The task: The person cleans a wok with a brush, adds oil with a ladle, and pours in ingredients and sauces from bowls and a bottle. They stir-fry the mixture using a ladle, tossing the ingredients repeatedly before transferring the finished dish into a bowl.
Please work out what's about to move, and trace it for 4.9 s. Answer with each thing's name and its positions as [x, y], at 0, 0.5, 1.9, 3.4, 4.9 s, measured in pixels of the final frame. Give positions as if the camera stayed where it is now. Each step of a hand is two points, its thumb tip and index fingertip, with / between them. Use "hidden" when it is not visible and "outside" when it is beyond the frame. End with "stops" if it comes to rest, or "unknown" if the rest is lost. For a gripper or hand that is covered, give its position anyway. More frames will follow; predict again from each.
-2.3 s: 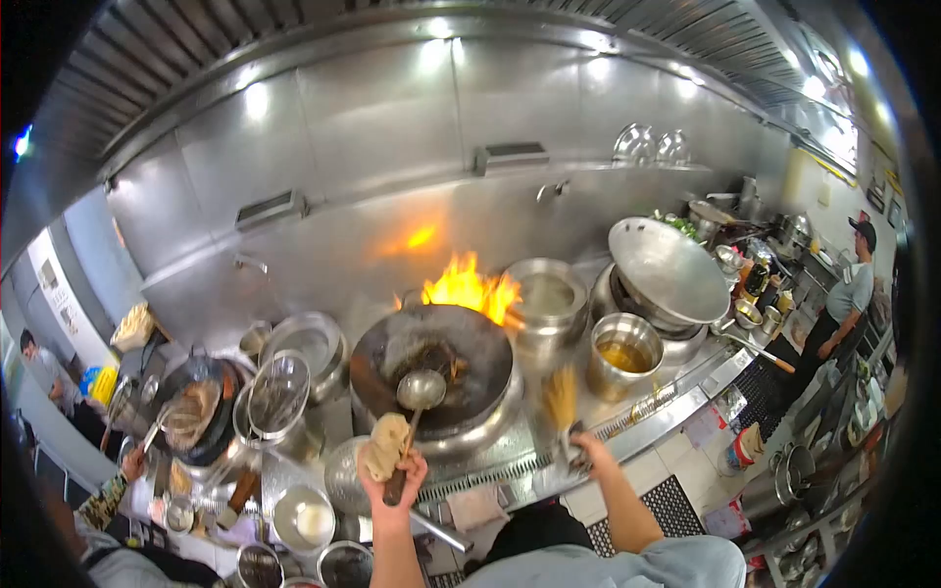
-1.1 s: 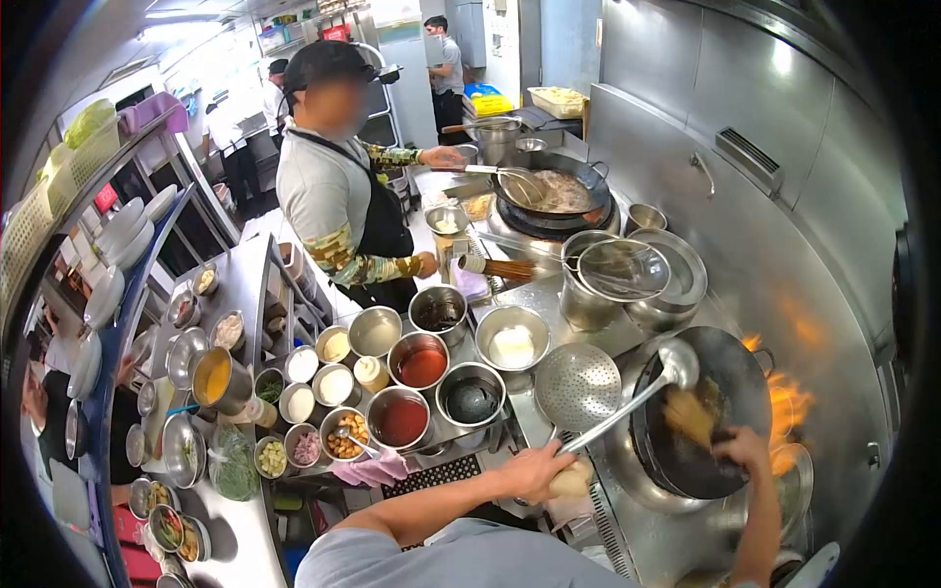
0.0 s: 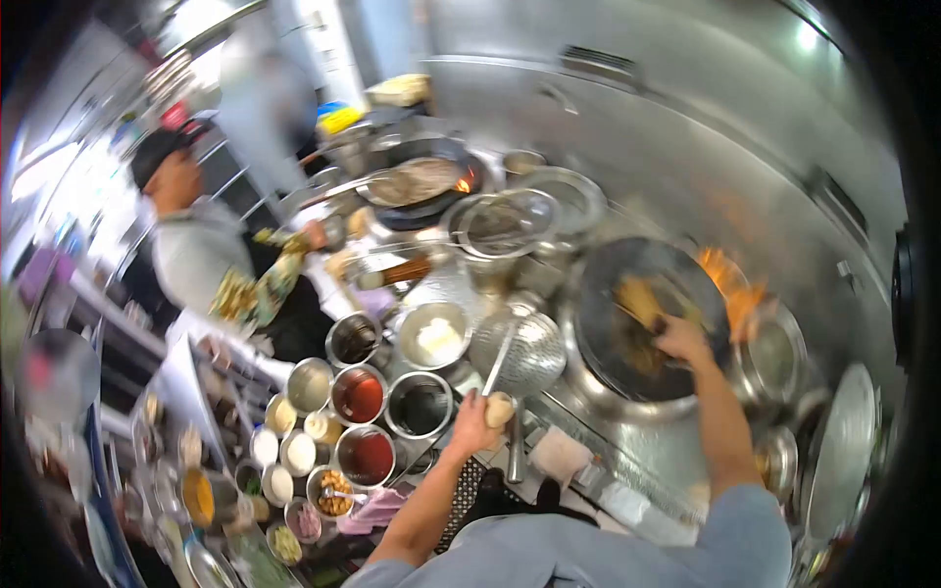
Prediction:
bamboo wok brush: [644, 309] [676, 357] [663, 301] [731, 393] [752, 204]
beige cloth: [498, 410] [463, 485] [471, 467] [586, 346] [603, 368]
left hand: [500, 425]/[485, 394] [474, 491]/[457, 457] [465, 463]/[476, 461] [596, 361]/[578, 334] [616, 377]/[585, 362]
right hand: [660, 343]/[658, 322] [708, 379]/[706, 362] [686, 335]/[683, 318] [715, 468]/[746, 437] [778, 280]/[787, 232]

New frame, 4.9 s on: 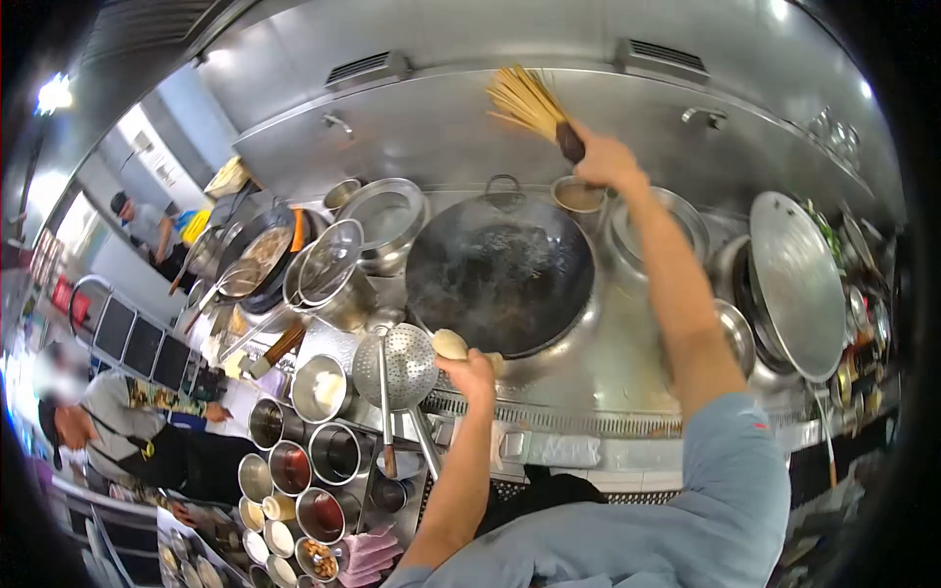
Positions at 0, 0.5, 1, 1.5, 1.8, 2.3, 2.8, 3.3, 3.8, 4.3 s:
bamboo wok brush: [540, 115] [540, 182] [608, 187] [585, 394] [588, 413] stops
long-handled steel ladle: [385, 387] [385, 387] [385, 387] [385, 387] [396, 392] [477, 416] [738, 410] [750, 370] [553, 292] [539, 323]
beige cloth: [456, 348] [461, 351] [427, 520] outside outside outside outside outside outside outside
left hand: [472, 351]/[438, 352] [474, 351]/[445, 353] [407, 517]/[423, 501] outside outside [392, 587]/[393, 579] [470, 578]/[464, 570] outside outside outside
right hand: [585, 171]/[573, 119] [574, 235]/[563, 208] [619, 249]/[629, 209] [520, 459]/[544, 424] [368, 449]/[382, 440] [478, 537]/[478, 529] [756, 454]/[747, 451] [769, 445]/[758, 426] [577, 367]/[573, 347] [541, 402]/[543, 406]

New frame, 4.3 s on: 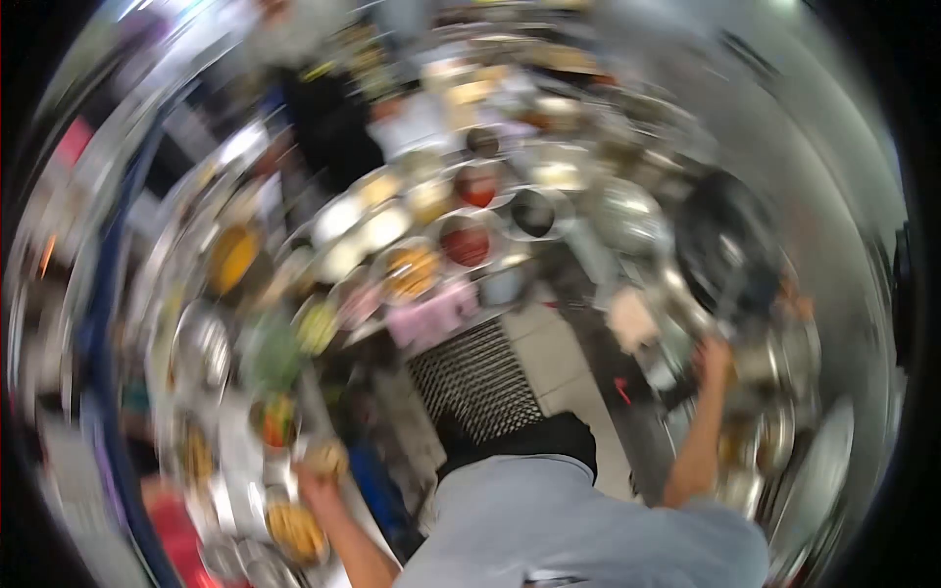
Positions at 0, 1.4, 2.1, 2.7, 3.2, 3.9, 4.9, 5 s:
long-handled steel ladle: [729, 298] [753, 203] [743, 331] [750, 309] [585, 263] [593, 251] [744, 287] [752, 294]
beige cloth: [326, 460] [674, 215] [773, 170] [567, 272] [344, 446] [451, 413] [721, 276] [720, 271]
small steel bowl: [275, 420] [715, 197] [788, 199] [580, 200] [286, 429] [274, 429] stops
left hand: [301, 459]/[307, 449] [694, 187]/[689, 192] [772, 196]/[777, 191] [570, 229]/[565, 219] [312, 447]/[322, 434] [415, 399]/[442, 381] [726, 289]/[721, 260] [728, 284]/[721, 258]
right hand: [706, 336]/[704, 340] [780, 229]/[772, 225] [720, 396]/[736, 386] [714, 377]/[721, 367] [605, 343]/[604, 334] [625, 314]/[623, 312] [760, 348]/[759, 331] [757, 347]/[760, 335]

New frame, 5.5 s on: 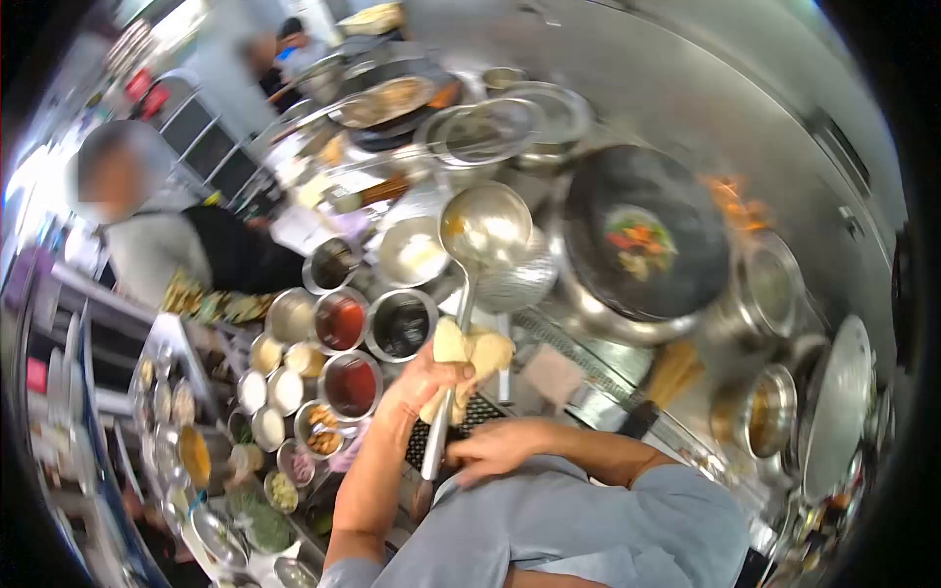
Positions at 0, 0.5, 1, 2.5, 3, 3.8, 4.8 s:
long-handled steel ladle: [463, 316] [334, 406] [295, 344] [286, 510] [286, 486] [288, 480] [284, 471]
beige cloth: [470, 357] [344, 437] [308, 355] [311, 525] [307, 502] [307, 497] [301, 485]
small metal sauce spoon: hidden [335, 270] [313, 245] [330, 273] stops
small metal seasoning spoon: hidden hidden hidden [251, 381] [259, 348] [281, 344] [267, 365]
left hand: [474, 373]/[478, 339] [337, 445]/[352, 427] [299, 355]/[315, 351] [305, 532]/[311, 518] [299, 507]/[308, 496] [301, 502]/[308, 490] [293, 490]/[305, 479]
right hand: [464, 481]/[461, 465] [343, 269]/[350, 260] [341, 240]/[348, 243] [220, 375]/[228, 375] [231, 329]/[241, 334] [253, 322]/[260, 327] [233, 336]/[241, 344]

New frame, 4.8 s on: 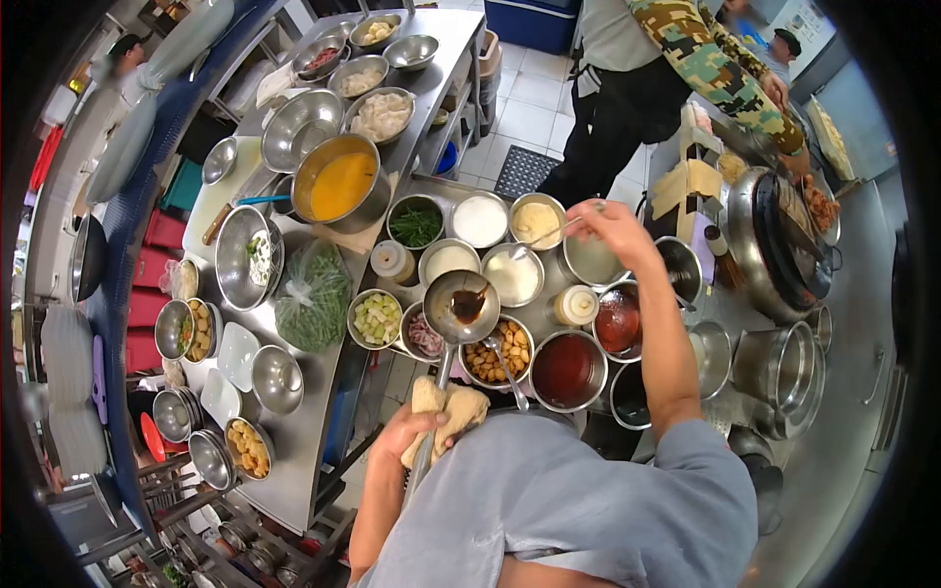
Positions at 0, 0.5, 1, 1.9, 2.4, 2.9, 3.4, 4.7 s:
long-handled steel ladle: [443, 375] [421, 387] [421, 385] [392, 401] [343, 450] [343, 443] [401, 440] [393, 487]
beige cloth: [445, 413] [428, 423] [430, 421] [408, 441] [369, 477] [368, 469] [413, 480] [396, 515]
small metal seasoning spoon: [535, 241] [522, 274] [479, 258] [470, 274] stops
left hand: [441, 421]/[450, 401] [420, 428]/[435, 408] [422, 429]/[438, 408] [398, 448]/[415, 426] [363, 484]/[375, 464] [361, 479]/[371, 457] [405, 483]/[401, 461] [389, 527]/[402, 502]
right hand: [579, 210]/[567, 218] [544, 249]/[538, 257] [501, 245]/[497, 249] [463, 251]/[464, 192] [342, 323]/[313, 322] [336, 307]/[302, 308] [571, 313]/[613, 259] [568, 305]/[611, 276]

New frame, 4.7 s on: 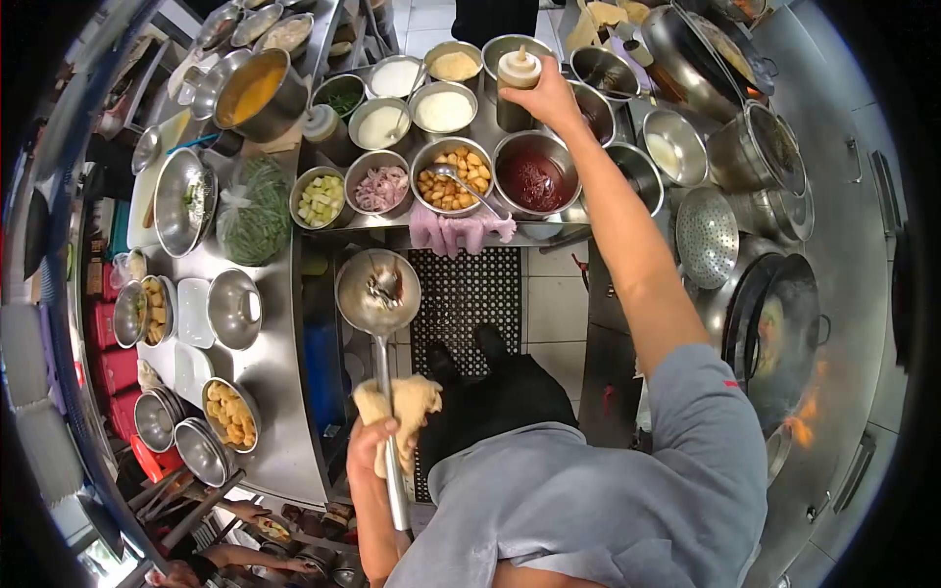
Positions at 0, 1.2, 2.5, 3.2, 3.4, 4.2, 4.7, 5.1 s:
long-handled steel ladle: [384, 370] [451, 339] [415, 402] [426, 425] [429, 422] [431, 428] [428, 421] [438, 398]
beige cloth: [400, 410] [457, 363] [416, 432] [426, 454] [429, 453] [431, 455] [425, 451] [435, 426]
dark sauce jug with orange label: hidden hidden [485, 424] [492, 447] [496, 450] [494, 447] [485, 443] [487, 409]
left hand: [393, 424]/[404, 394] [455, 367]/[460, 359] [411, 441]/[424, 420] [419, 467]/[435, 443] [423, 464]/[437, 443] [424, 467]/[438, 445] [422, 461]/[437, 439] [430, 435]/[446, 415]
right hand: [503, 90]/[534, 60] [572, 198]/[577, 190] [491, 383]/[493, 389] [484, 382]/[473, 398] [486, 389]/[474, 405] [484, 391]/[477, 406] [480, 382]/[469, 396] [493, 387]/[494, 392]

